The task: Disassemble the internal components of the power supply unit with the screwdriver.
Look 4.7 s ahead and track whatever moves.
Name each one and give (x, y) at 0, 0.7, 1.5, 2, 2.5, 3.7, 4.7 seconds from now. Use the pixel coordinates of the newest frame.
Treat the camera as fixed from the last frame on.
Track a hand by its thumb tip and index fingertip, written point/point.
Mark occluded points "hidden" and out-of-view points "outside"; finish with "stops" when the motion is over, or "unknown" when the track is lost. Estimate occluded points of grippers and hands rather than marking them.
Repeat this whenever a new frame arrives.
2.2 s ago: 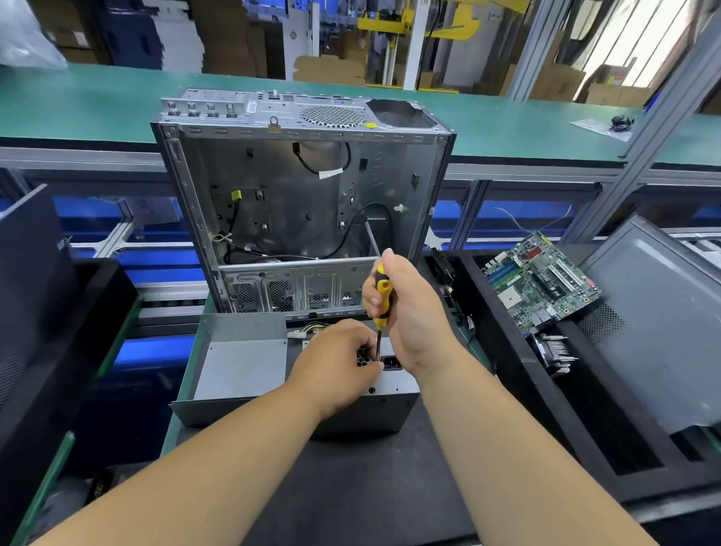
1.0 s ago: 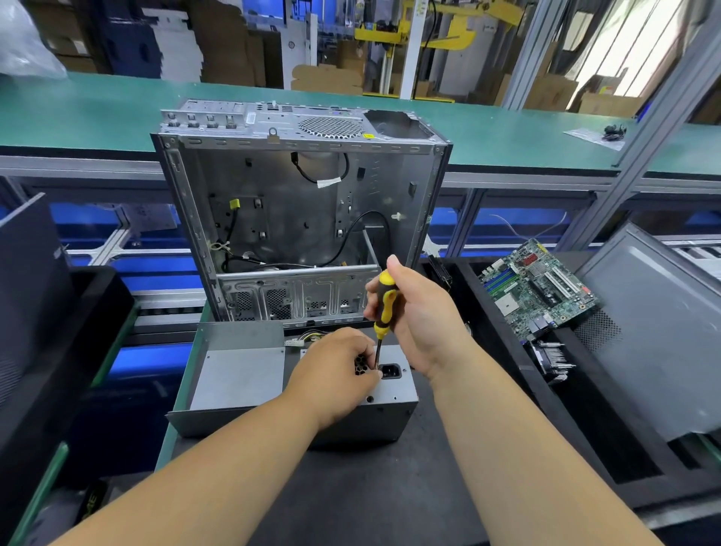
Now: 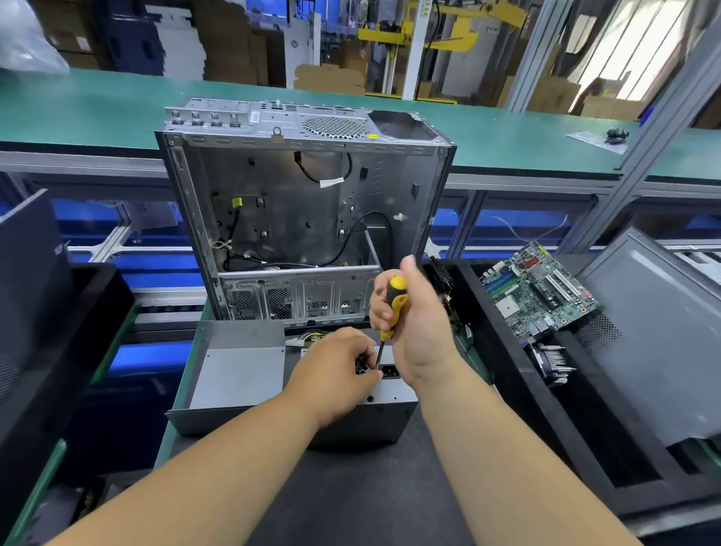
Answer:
yellow and black screwdriver: (391, 315) (392, 313) (393, 312) (388, 316) (398, 317) (402, 309) (400, 346)
left hand: (376, 374)/(368, 373) (376, 372)/(369, 371) (372, 376)/(369, 371) (368, 380)/(370, 371) (369, 385)/(375, 376) (378, 360)/(367, 370) (378, 359)/(373, 366)
right hand: (401, 256)/(382, 296) (397, 259)/(383, 290) (401, 271)/(395, 287) (397, 263)/(372, 299) (409, 276)/(394, 295) (413, 271)/(388, 289) (375, 364)/(380, 354)

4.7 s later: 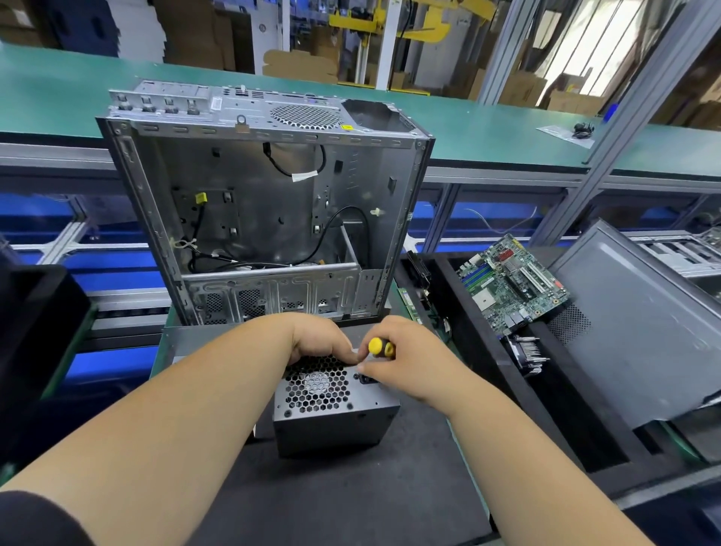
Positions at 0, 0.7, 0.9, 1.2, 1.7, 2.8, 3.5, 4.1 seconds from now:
yellow and black screwdriver: (381, 348) (370, 363) (369, 366) (369, 360) (368, 364) (391, 339) (411, 343) (410, 347)
left hand: (358, 361)/(352, 368) (356, 363)/(350, 361) (355, 366)/(352, 366) (352, 365)/(352, 368) (352, 365)/(349, 365) (360, 354)/(350, 365) (342, 340)/(345, 343) (365, 369)/(361, 353)
right hand: (355, 368)/(360, 357) (349, 372)/(354, 369) (355, 370)/(347, 369) (349, 374)/(349, 366) (351, 369)/(346, 369) (370, 346)/(367, 346) (404, 354)/(406, 356) (403, 356)/(406, 362)

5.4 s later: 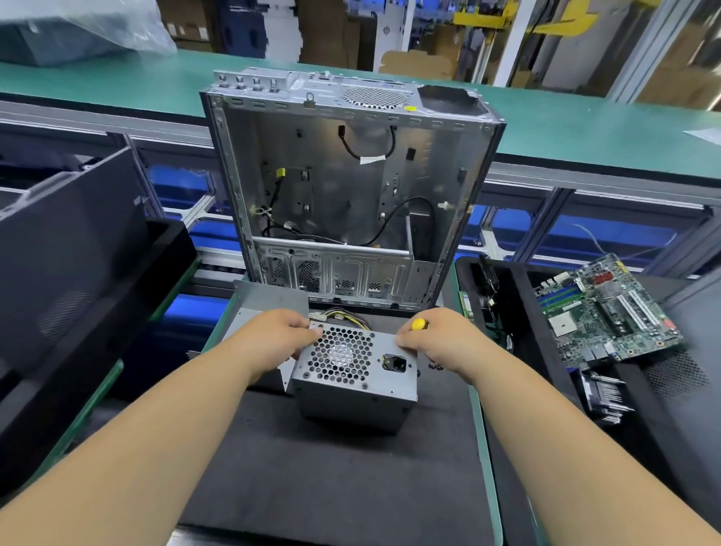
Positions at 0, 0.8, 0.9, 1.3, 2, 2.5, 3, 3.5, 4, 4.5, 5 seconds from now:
yellow and black screwdriver: (418, 325) (399, 283) (395, 285) (389, 279) (380, 278) (385, 277) (380, 273) (381, 273) (378, 273) (376, 274) (382, 271)
left hand: (319, 328)/(312, 340) (382, 343)/(371, 330) stops
right hand: (403, 340)/(413, 345) (404, 251)/(385, 261) (401, 254)/(383, 264) (391, 245)/(387, 257) (382, 232)/(378, 256) (396, 224)/(368, 260) (385, 226)/(369, 248) (377, 229)/(378, 252) (376, 223)/(369, 252) (380, 217)/(354, 251) (391, 223)/(361, 247)

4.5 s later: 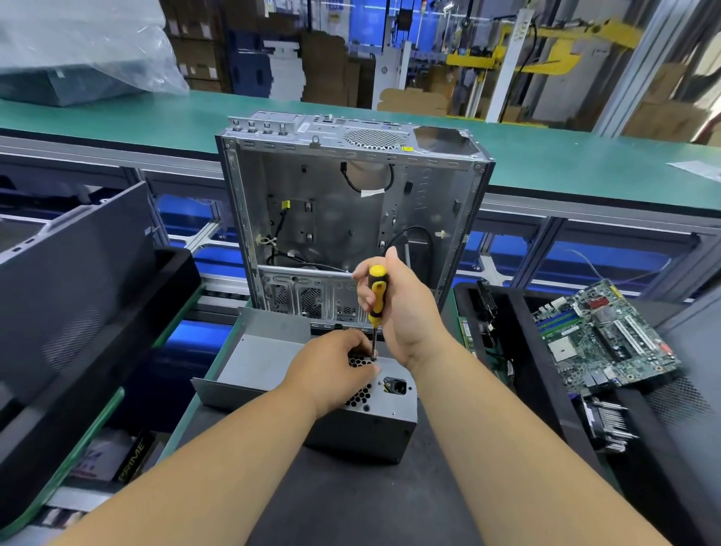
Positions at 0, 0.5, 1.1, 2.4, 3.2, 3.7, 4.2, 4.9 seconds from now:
yellow and black screwdriver: (376, 302) (381, 298) (390, 301) (398, 302) (399, 298) (394, 295) (384, 301) (384, 301)
right hand: (380, 248)/(355, 280) (390, 253)/(362, 276) (407, 253)/(371, 278) (411, 256)/(387, 284) (425, 252)/(386, 268) (418, 258)/(380, 265) (390, 260)/(384, 275) (389, 265)/(376, 282)

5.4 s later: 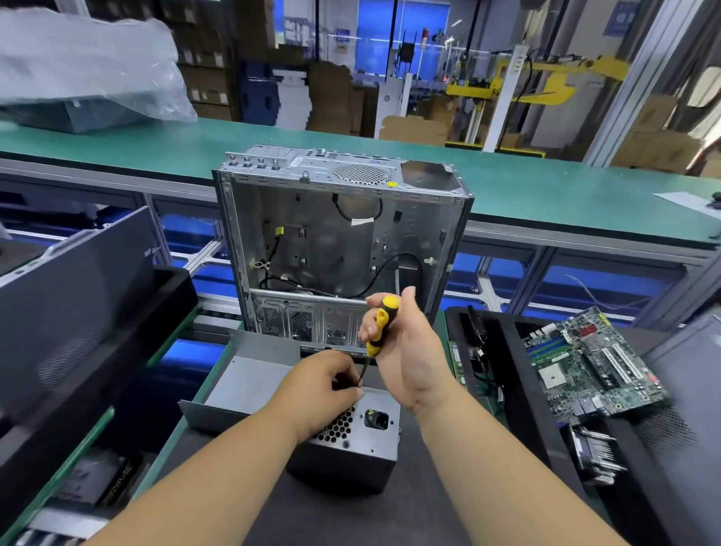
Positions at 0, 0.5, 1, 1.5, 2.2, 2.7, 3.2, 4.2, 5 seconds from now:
yellow and black screwdriver: (380, 329) (387, 322) (486, 324) (530, 346) (523, 350) (453, 348) (362, 383) (361, 391) (355, 384)
left hand: (361, 390)/(355, 388) (364, 381)/(355, 380) (425, 387)/(433, 388) (434, 417)/(432, 415) (456, 407)/(458, 403) (384, 393)/(392, 386) (348, 457)/(343, 437) (354, 447)/(344, 438) (353, 448)/(341, 439)
right hand: (397, 286)/(366, 306) (401, 299)/(376, 299) (507, 300)/(484, 296) (543, 326)/(526, 322) (537, 327)/(517, 324) (474, 323)/(448, 320) (381, 356)/(351, 354) (380, 364)/(353, 356) (366, 343)/(351, 363)

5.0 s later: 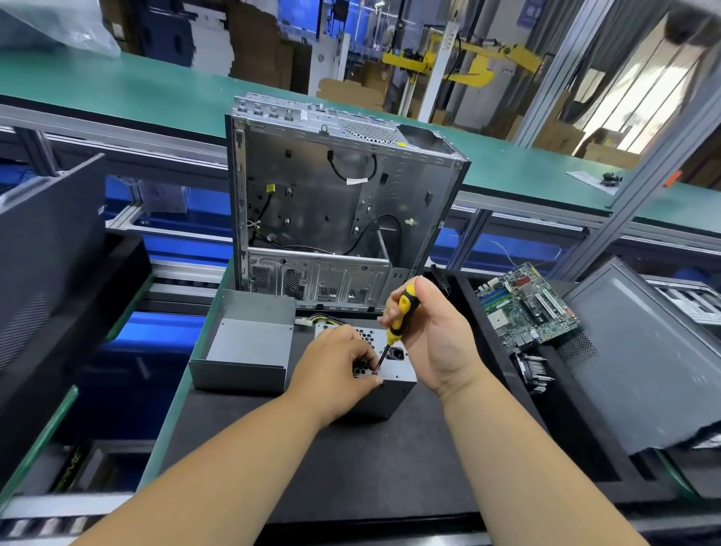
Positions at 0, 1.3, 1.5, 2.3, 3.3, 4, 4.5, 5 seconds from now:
right hand: (409, 282)/(395, 300) (424, 272)/(394, 295) (413, 275)/(407, 293) (413, 272)/(408, 293) (417, 271)/(399, 289) (408, 276)/(395, 288) (416, 273)/(410, 291) (415, 265)/(389, 292)

